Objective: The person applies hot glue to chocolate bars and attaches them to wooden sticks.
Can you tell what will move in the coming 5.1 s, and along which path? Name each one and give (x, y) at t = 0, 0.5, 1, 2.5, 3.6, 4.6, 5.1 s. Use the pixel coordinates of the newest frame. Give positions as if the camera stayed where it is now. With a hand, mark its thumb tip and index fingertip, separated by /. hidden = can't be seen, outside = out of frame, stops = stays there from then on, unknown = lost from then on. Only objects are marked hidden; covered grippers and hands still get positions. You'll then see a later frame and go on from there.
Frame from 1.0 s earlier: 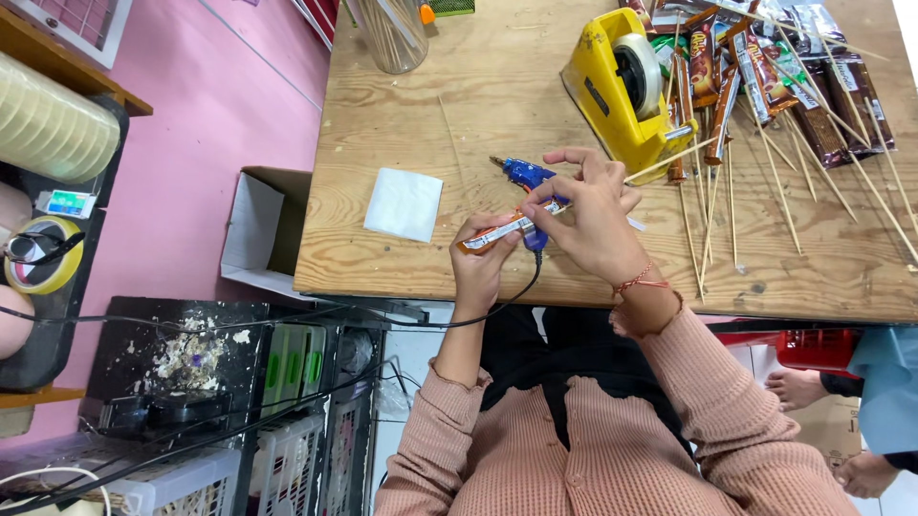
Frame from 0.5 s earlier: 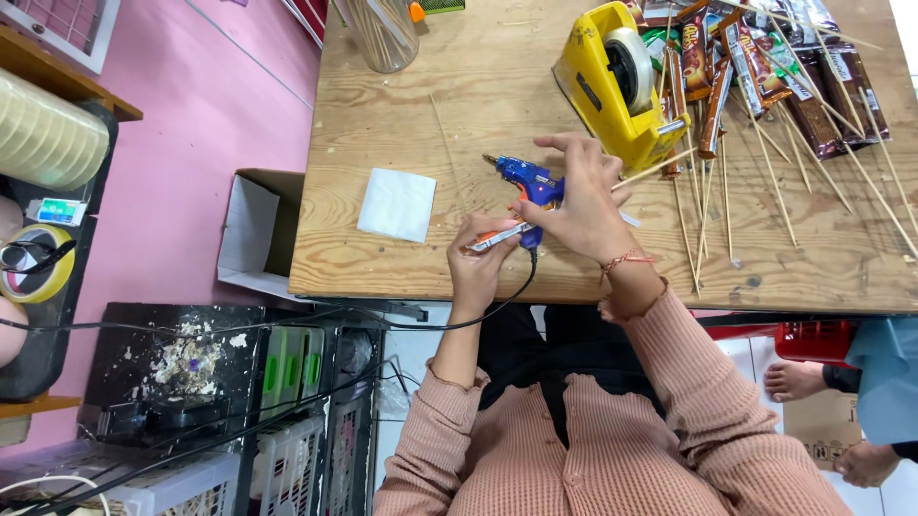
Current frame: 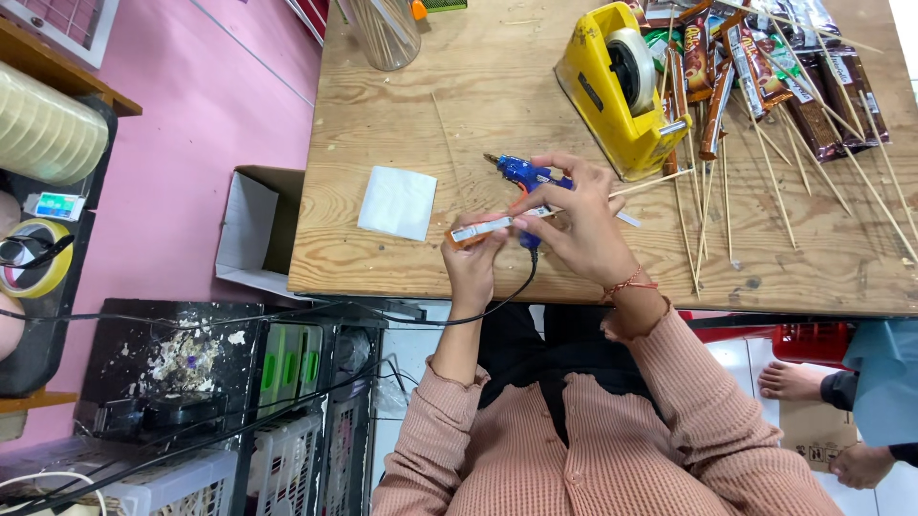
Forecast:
slim orange and white chocolate bar on a stick: (495, 225) (493, 222) (487, 227) (466, 243) hidden outside outside
yellow tape dispenser: (618, 90) (618, 90) (618, 90) (618, 90) (618, 90) (542, 26) (514, 25)
left hand: (506, 224)/(493, 216) (495, 221)/(478, 221) (495, 224)/(476, 231) (479, 244)/(458, 231) (450, 221)/(457, 190) (419, 215)/(446, 199) (424, 217)/(450, 203)
right hand: (512, 220)/(516, 210) (513, 255)/(520, 194) (500, 233)/(507, 236) (492, 252)/(490, 245) (693, 253)/(684, 255) (544, 102)/(579, 66) (592, 203)/(584, 184)

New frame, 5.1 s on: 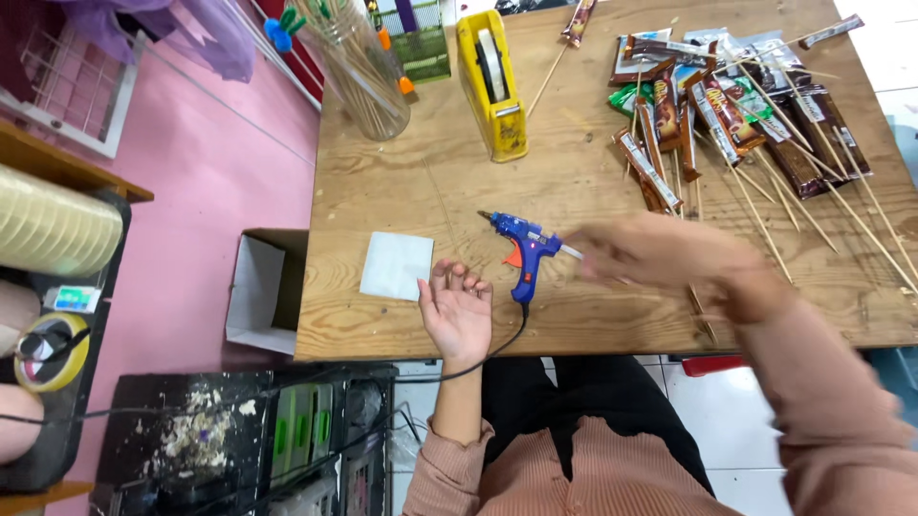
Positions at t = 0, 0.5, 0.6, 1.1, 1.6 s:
brown chocolate bar on a stick: (578, 22) (578, 22) (578, 22) (583, 63) (726, 83)
left hand: (420, 280)/(444, 264) (443, 283)/(451, 275) (468, 281)/(472, 274) (532, 314)/(499, 287) (521, 309)/(496, 273)
right hand: (577, 263)/(569, 242) (561, 132)/(549, 124) (523, 131)/(517, 109) (619, 167)/(629, 134) (726, 221)/(733, 207)

